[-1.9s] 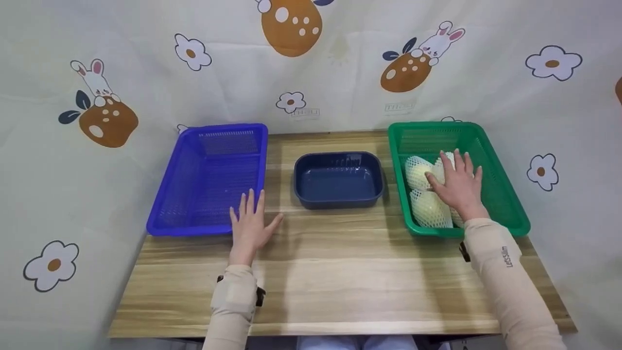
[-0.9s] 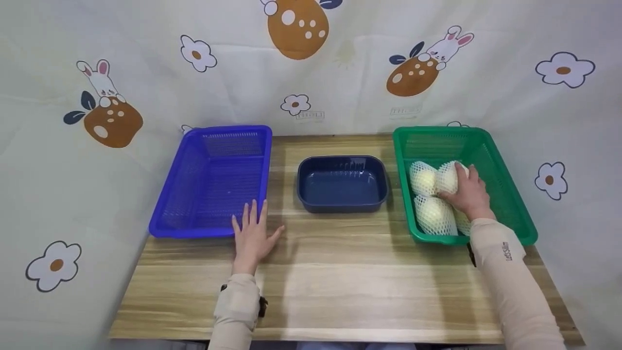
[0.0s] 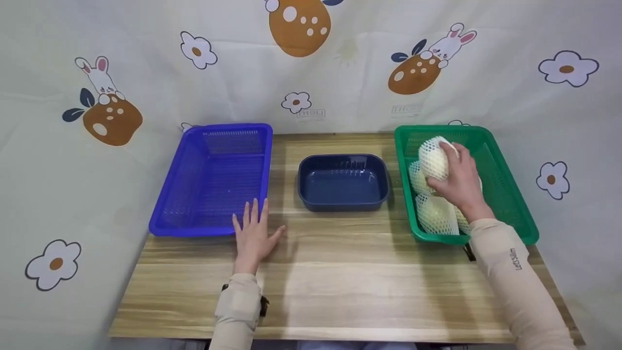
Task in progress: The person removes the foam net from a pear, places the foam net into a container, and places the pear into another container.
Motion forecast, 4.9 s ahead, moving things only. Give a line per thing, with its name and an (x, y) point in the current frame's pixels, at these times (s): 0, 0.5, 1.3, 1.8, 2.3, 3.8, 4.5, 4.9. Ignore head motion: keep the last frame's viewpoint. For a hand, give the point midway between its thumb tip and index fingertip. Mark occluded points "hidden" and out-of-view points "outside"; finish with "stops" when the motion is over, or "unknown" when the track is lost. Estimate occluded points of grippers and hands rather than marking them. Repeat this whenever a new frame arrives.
yellow pear: (436, 159) (363, 205) (355, 242) (356, 245) stops
white foam net: (436, 158) (361, 204) (353, 241) (354, 244) (351, 245) (356, 247) stops
left hand: (272, 216) (272, 215) (271, 216) (271, 215) (309, 233) (337, 243) (341, 248) (342, 248)
right hand: (430, 164) (358, 215) (349, 253) (351, 256) (351, 254) (359, 256) stops

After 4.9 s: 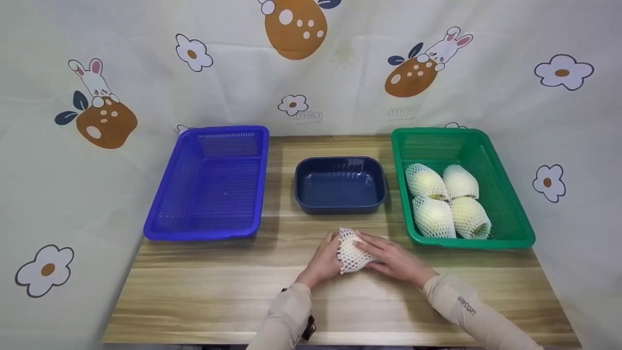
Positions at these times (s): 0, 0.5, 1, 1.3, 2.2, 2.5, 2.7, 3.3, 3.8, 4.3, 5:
yellow pear: (351, 251) (349, 250) (346, 250) (340, 250) (287, 219) (261, 207) (248, 204) (239, 208) (239, 211) stops
white foam net: (356, 251) (355, 250) (353, 250) (352, 248) (346, 205) (347, 186) (346, 179) (346, 177) (345, 183) (345, 192) (348, 195)
left hand: (339, 251) (337, 250) (339, 249) (338, 249) (287, 218) (260, 207) (247, 203) (239, 207) (239, 210) stops
right hand: (358, 259) (358, 258) (358, 254) (360, 250) (356, 211) (356, 193) (354, 187) (348, 185) (347, 188) (336, 196) (340, 199)

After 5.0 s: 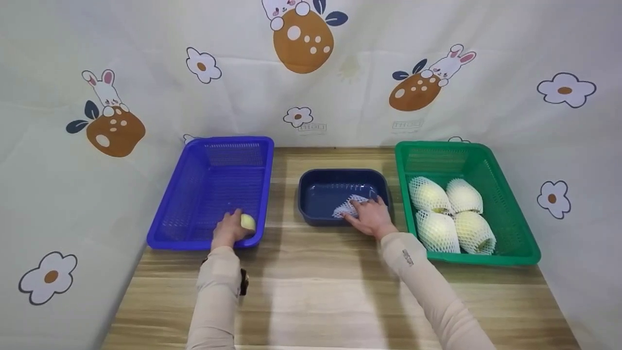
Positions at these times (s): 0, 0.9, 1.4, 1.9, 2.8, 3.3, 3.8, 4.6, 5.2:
yellow pear: (244, 225) (243, 225) (224, 227) (201, 229) stops
yellow pear: (437, 231) (437, 231) (437, 231) (437, 231) (435, 230) (431, 227) (435, 216) (364, 256) (361, 266)
white foam net: (437, 233) (437, 233) (437, 233) (437, 233) (434, 231) (430, 228) (434, 218) (361, 253) (358, 263)
left hand: (243, 224) (243, 224) (250, 209) (268, 219) unknown
right hand: (344, 211) (347, 203) (376, 185) (421, 202) (430, 229) (425, 231) (431, 217) (362, 260) (357, 270)

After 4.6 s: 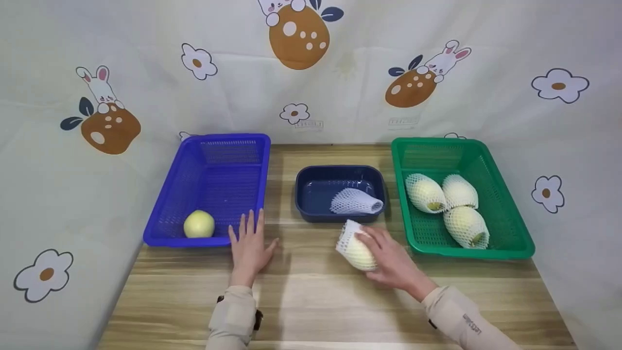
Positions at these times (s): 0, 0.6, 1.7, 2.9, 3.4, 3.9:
yellow pear: (361, 250) (358, 261) (359, 263) (360, 260) stops
white foam net: (358, 247) (355, 258) (357, 261) stops
right hand: (358, 256) (354, 266) (359, 273) stops

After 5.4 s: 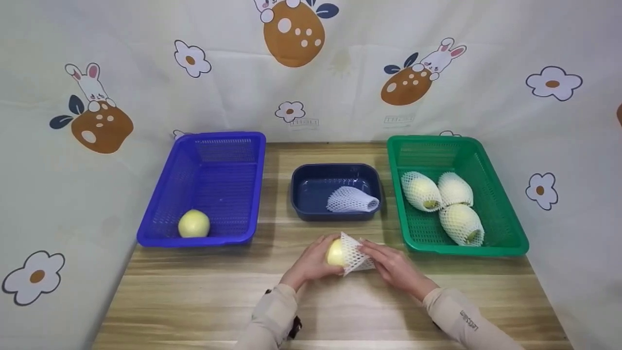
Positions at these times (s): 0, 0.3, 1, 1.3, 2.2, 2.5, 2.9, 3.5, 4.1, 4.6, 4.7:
yellow pear: (341, 254) (325, 249) (271, 220) (245, 212) (235, 217) (235, 218) (235, 219) (235, 221) (235, 221) (224, 224) (221, 224)
white foam net: (357, 255) (356, 250) (349, 201) (347, 182) (338, 174) (333, 181) (334, 193) (341, 197) (339, 196) (334, 193) (334, 193)
left hand: (339, 254) (325, 249) (269, 220) (243, 213) (233, 217) (233, 218) (233, 219) (234, 221) (234, 219) (237, 206) (242, 202)
right hand: (362, 257) (364, 249) (359, 206) (356, 191) (341, 180) (330, 187) (328, 197) (324, 210) (328, 203) (368, 182) (380, 181)

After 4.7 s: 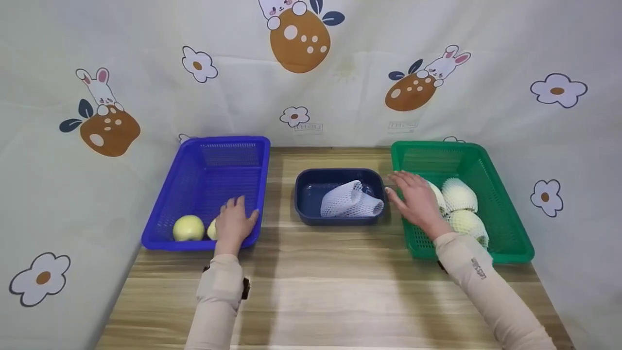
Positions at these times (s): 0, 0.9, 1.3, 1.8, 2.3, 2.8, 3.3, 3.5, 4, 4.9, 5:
yellow pear: (467, 228) (467, 228) (463, 228) (462, 227) (459, 222) (459, 200) (377, 229) (360, 246) (357, 257) (355, 253) (355, 252)
white foam net: (467, 229) (467, 229) (463, 229) (462, 228) (459, 223) (457, 200) (374, 226) (357, 244) (354, 256) stops
left hand: (246, 206) (266, 220) unknown
right hand: (384, 186) (454, 203) (459, 217) (459, 227) (457, 221) (456, 200) (376, 234) (358, 251) (352, 262) (356, 256) (357, 256)

